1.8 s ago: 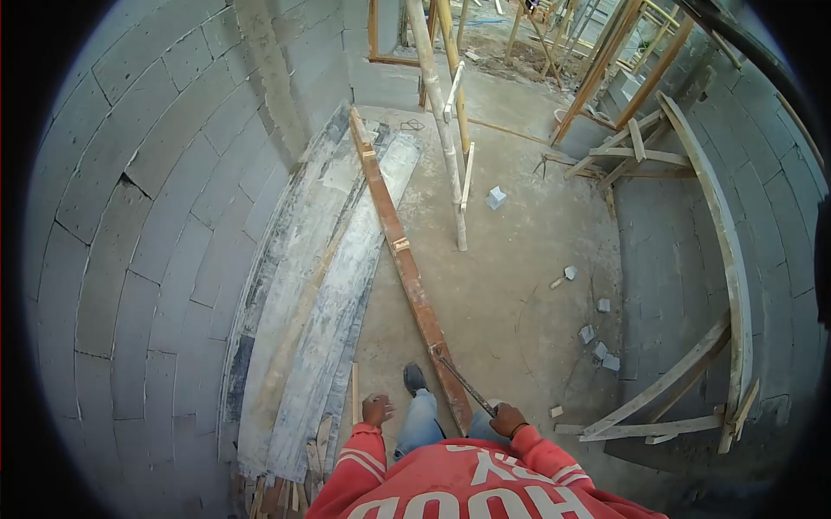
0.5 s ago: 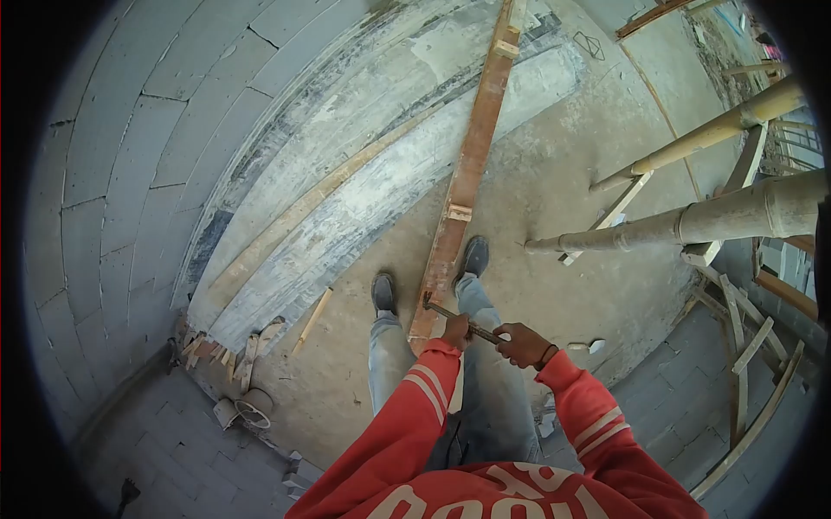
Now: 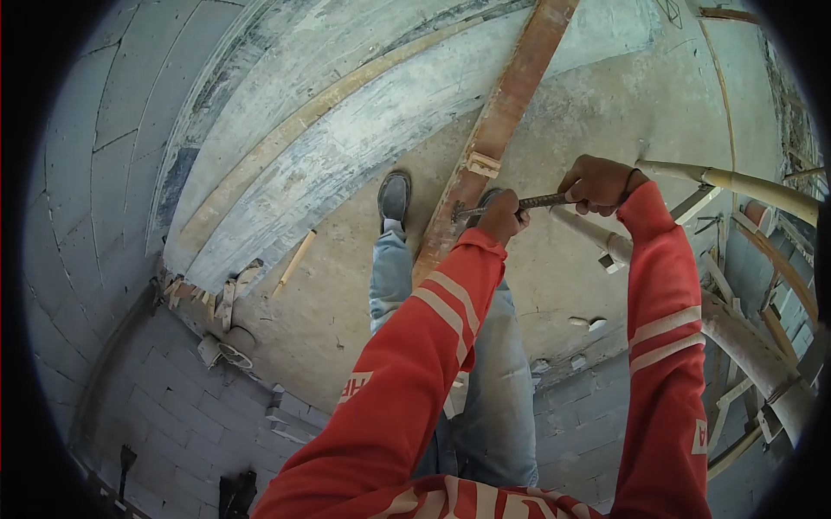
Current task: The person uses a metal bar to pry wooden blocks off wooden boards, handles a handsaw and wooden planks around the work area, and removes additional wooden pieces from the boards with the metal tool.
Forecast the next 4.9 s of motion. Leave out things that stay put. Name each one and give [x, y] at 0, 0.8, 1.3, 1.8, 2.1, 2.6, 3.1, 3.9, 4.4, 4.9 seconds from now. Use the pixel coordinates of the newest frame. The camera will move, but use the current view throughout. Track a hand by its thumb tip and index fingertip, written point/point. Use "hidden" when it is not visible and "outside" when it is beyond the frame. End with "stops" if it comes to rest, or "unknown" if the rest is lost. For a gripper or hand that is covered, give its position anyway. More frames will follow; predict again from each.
hooked metal rebar pry bar: [532, 202] [491, 280] [497, 224] [447, 243] [429, 293] [459, 253] [474, 271] [473, 266] [436, 281] [475, 261]
left hand: [511, 193]/[512, 193] [498, 263]/[496, 266] [487, 228]/[479, 221] [455, 240]/[449, 256] [431, 289]/[428, 303] [470, 238]/[470, 250] [483, 233]/[485, 246] [481, 230]/[482, 238] [440, 275]/[440, 288] [483, 224]/[488, 228]
right hand: [573, 196]/[565, 198] [514, 336]/[521, 313] [529, 202]/[493, 220] [423, 303]/[423, 316] [403, 338]/[399, 353] [432, 290]/[434, 304] [456, 299]/[462, 312] [459, 295]/[467, 309] [409, 321]/[409, 335] [464, 278]/[461, 283]

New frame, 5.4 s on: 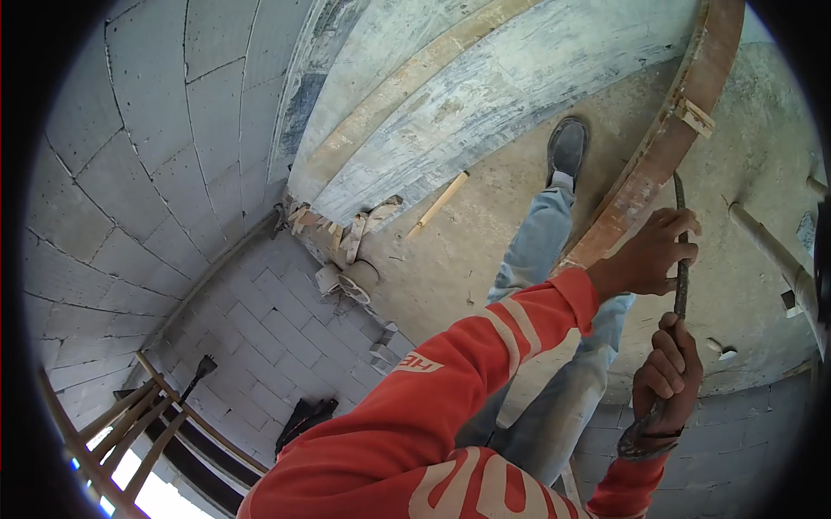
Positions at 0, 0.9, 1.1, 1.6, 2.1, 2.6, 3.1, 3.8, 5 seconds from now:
hooked metal rebar pry bar: [682, 285] [698, 270] [752, 210] [728, 180] [670, 242] [770, 174] [755, 223] [739, 212] [728, 200]
left hand: [687, 262]/[695, 253] [697, 222]/[694, 222] [738, 171]/[737, 176] [725, 161]/[718, 163] [683, 234]/[673, 230] [781, 181]/[772, 154] [765, 221]/[751, 201] [740, 185]/[725, 180] [729, 177]/[712, 170]
right hand: [688, 318]/[677, 314] [710, 369]/[715, 342] [820, 285]/[811, 264] [781, 260]/[785, 221] [632, 347]/[624, 356] [720, 274]/[696, 297] [721, 326]/[697, 348] [741, 323]/[747, 299] [718, 304]/[709, 316]

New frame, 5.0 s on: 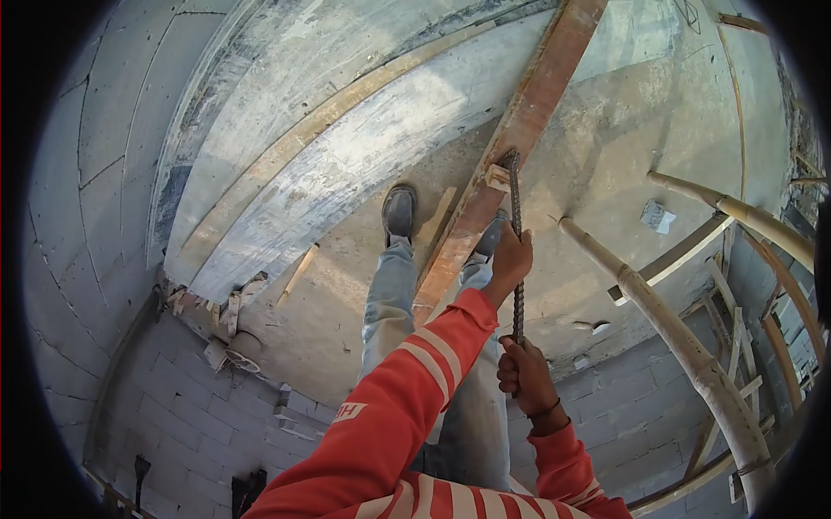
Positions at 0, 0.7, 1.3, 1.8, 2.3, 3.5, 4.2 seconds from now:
hooked metal rebar pry bar: [518, 253] [632, 192] [515, 252] [586, 229] [506, 258] [559, 271] [539, 274]
small tan wooden block: [500, 178] [500, 178] [498, 181] [544, 118] [498, 179] [560, 181] [492, 234]
left hand: [526, 227]/[513, 223] [649, 193]/[633, 178] [525, 234]/[513, 231] [589, 172]/[583, 175] [515, 234]/[503, 230] [496, 195]/[496, 178] [500, 195]/[499, 183]
right hand: [508, 336]/[505, 343] [551, 316]/[529, 329] [513, 330]/[500, 352] [613, 313]/[585, 338] [505, 337]/[490, 356] [539, 334]/[527, 350] [526, 331]/[515, 348]

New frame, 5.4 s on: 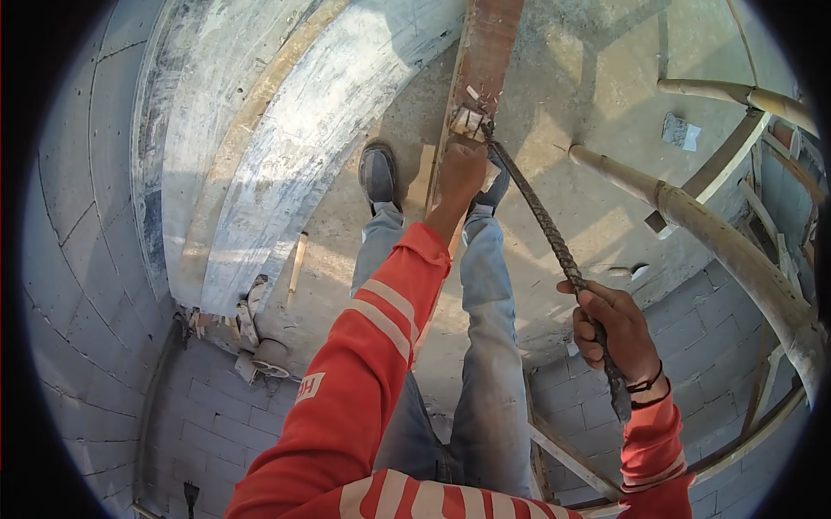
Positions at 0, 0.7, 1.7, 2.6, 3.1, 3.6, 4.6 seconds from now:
hooked metal rebar pry bar: [556, 244] [525, 242] [530, 252] [477, 261] [548, 245] [534, 240] [473, 247]
left hand: [486, 148]/[466, 147] [519, 175]/[514, 183] [514, 177]/[513, 181] [486, 191]/[486, 202] [509, 154]/[511, 159] [505, 158]/[515, 167] [486, 225]/[472, 221]
right hand: [589, 290]/[566, 291] [533, 347]/[527, 349] [551, 353]/[557, 339] [466, 353]/[477, 341] [597, 345]/[598, 316] [574, 349]/[584, 320] [468, 343]/[475, 336]

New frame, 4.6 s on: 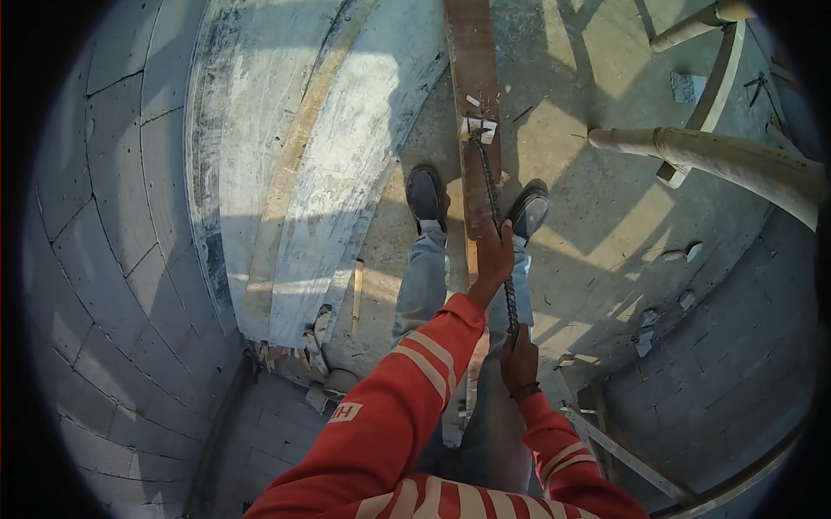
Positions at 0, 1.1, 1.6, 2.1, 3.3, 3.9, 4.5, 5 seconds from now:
hooked metal rebar pry bar: [500, 240] [583, 255] [599, 248] hidden [594, 252] [590, 256] [589, 259] [527, 372]
pale split wooden block with nails: [479, 130] [511, 161] [549, 151] stops
left hand: [507, 216]/[496, 216] [517, 167]/[498, 131] [478, 117]/[446, 108] unknown
right hand: [509, 336]/[516, 328] [576, 303]/[588, 288] [614, 291]/[614, 276] unknown

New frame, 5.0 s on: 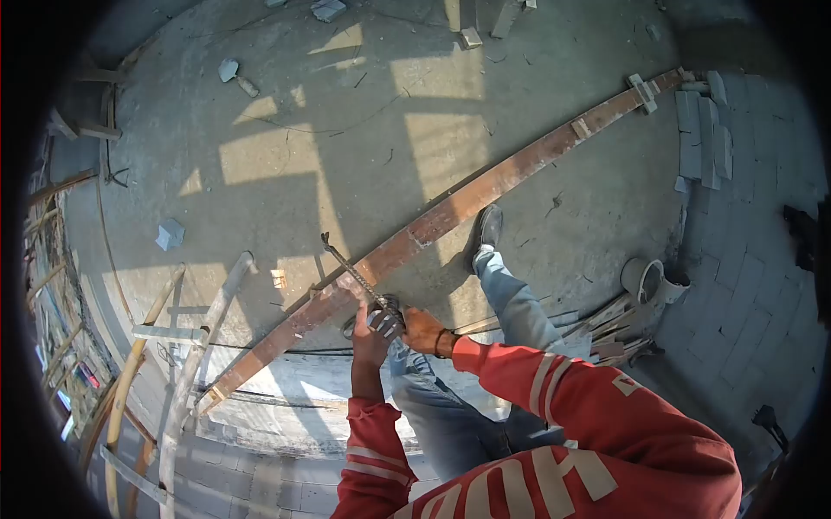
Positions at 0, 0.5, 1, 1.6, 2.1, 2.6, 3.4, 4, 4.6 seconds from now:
hooked metal rebar pry bar: [365, 285] [592, 229] [661, 147] [622, 139] [655, 140] [682, 191] [720, 8] hidden hidden
left hand: [361, 302]/[375, 302] [583, 218]/[581, 222] [661, 157]/[654, 163] [625, 141]/[614, 142] [657, 143]/[644, 142] [623, 102]/[611, 104] unknown
right hand: [399, 326]/[405, 315] [605, 271]/[607, 281] [672, 178]/[666, 185] [631, 160]/[623, 159] [663, 168]/[659, 179] [685, 212]/[688, 221] [757, 120]/[749, 139] unknown

